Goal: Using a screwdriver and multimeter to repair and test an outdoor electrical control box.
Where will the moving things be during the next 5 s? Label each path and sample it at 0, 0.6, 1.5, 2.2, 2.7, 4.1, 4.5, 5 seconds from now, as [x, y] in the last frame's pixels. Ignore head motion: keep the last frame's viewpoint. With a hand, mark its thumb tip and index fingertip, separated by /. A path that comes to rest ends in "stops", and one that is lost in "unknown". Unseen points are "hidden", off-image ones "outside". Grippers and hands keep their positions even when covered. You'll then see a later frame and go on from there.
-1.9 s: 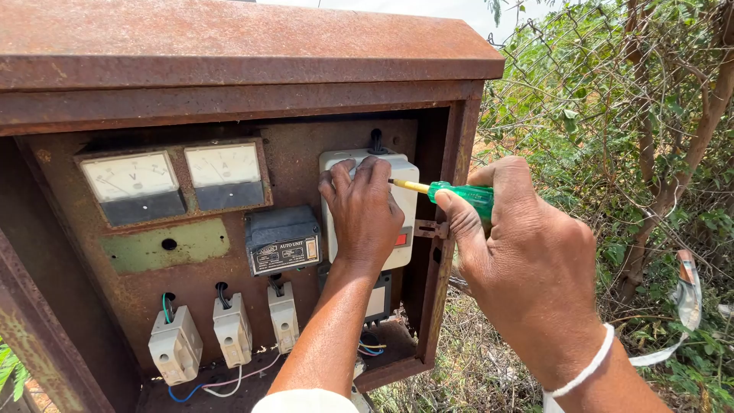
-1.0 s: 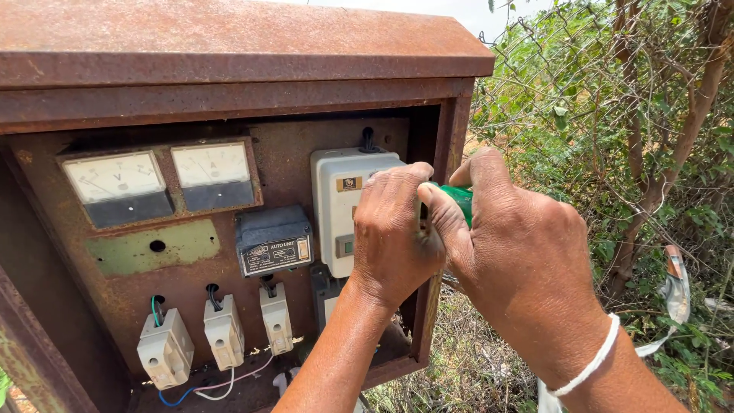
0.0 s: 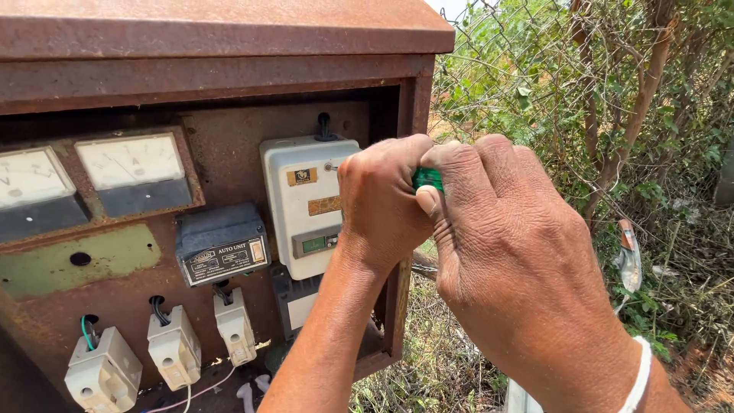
green-handled screwdriver with yellow shaft: [424, 179] [436, 170] [439, 199] [407, 276] [412, 313] [419, 330] [420, 326] [425, 327]
left hand: [462, 166]/[418, 180] [463, 182]/[431, 175] [380, 205]/[368, 181] [358, 227]/[366, 210] [360, 258]/[359, 245] [373, 277]/[367, 262] [374, 278]/[370, 262] [373, 276]/[373, 260]
right hand: [417, 192]/[431, 170] [446, 180]/[475, 164] [452, 222]/[461, 188] [411, 305]/[418, 261] [413, 340]/[419, 290] [426, 354]/[428, 308] [430, 355]/[430, 305] [435, 351]/[429, 307]

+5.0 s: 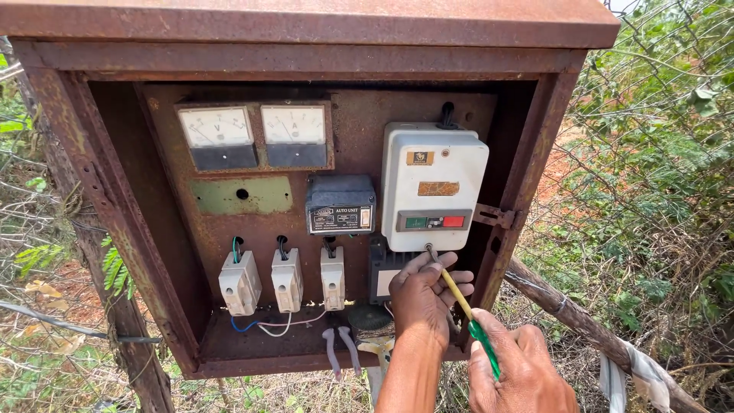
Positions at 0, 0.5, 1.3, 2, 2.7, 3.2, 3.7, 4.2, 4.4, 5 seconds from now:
green-handled screwdriver with yellow shaft: [473, 324] [472, 316] [473, 320] [469, 313] [464, 312] [461, 311] [466, 314] [465, 313] [467, 314] [469, 306]
left hand: [435, 263]/[440, 250] [435, 261]/[440, 248] [433, 262]/[445, 254] [446, 259]/[447, 267] [432, 266]/[449, 271] [433, 258]/[441, 271] [437, 257]/[442, 266] [438, 259]/[444, 268] [439, 258]/[444, 270] [444, 259]/[454, 269]
right hand: [475, 346]/[480, 306] [476, 358]/[476, 309] [481, 329]/[489, 297] [467, 334]/[480, 301] [461, 318]/[485, 311] [456, 318]/[474, 323] [464, 331]/[478, 326] [459, 330]/[479, 324] [460, 324]/[477, 326] [460, 314]/[482, 338]

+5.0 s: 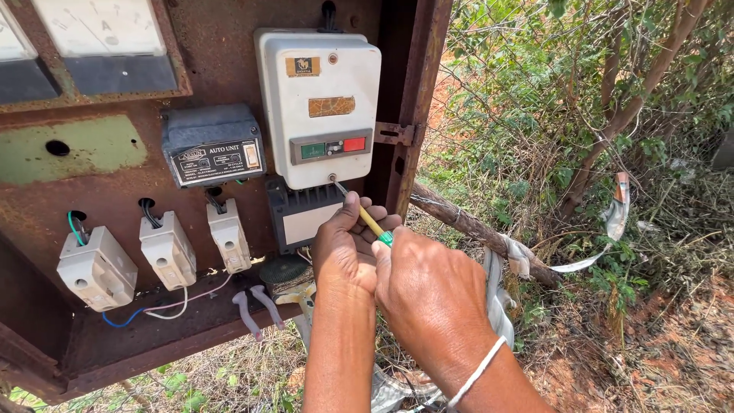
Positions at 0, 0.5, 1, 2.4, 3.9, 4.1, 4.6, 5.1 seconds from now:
green-handled screwdriver with yellow shaft: [384, 237] [386, 239] [394, 242] [408, 248] [431, 140] [424, 133] [409, 124] [406, 120]
small metal cover screw: [333, 178] [334, 172] [341, 180] [346, 186] hidden hidden hidden hidden
left hand: [350, 195]/[362, 203] [348, 199]/[360, 190] [346, 197]/[353, 184] [339, 195]/[355, 192] [353, 194]/[348, 191] [352, 195]/[344, 190] [349, 200]/[341, 196] [348, 198]/[340, 196]
right hand: [376, 247]/[402, 266] [382, 257]/[394, 229] [394, 260]/[399, 224] [405, 263]/[413, 229] [448, 149]/[441, 131] [436, 147]/[449, 121] [423, 126]/[426, 98] [420, 124]/[415, 93]

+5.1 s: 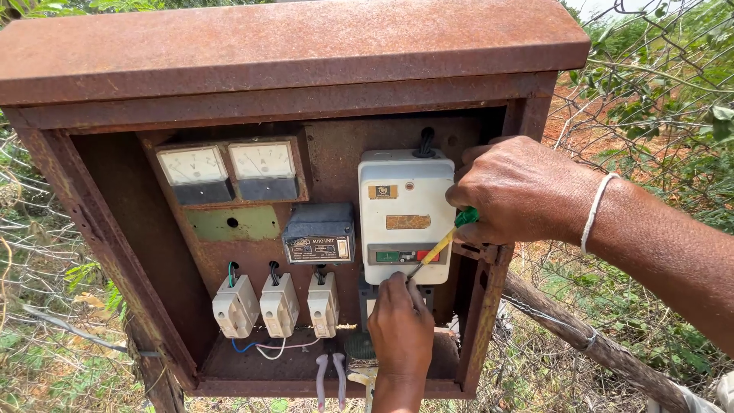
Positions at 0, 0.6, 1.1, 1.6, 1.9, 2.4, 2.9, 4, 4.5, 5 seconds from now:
green-handled screwdriver with yellow shaft: [454, 231] [416, 227] [410, 217] [415, 230] [419, 226] [412, 221] [410, 225] stops
right hand: [465, 238]/[469, 206] [388, 160]/[412, 165] [385, 159]/[396, 193] [400, 160]/[415, 190] [408, 150]/[425, 176] [393, 159]/[404, 193] [379, 169]/[390, 198] [379, 175]/[391, 204] stops

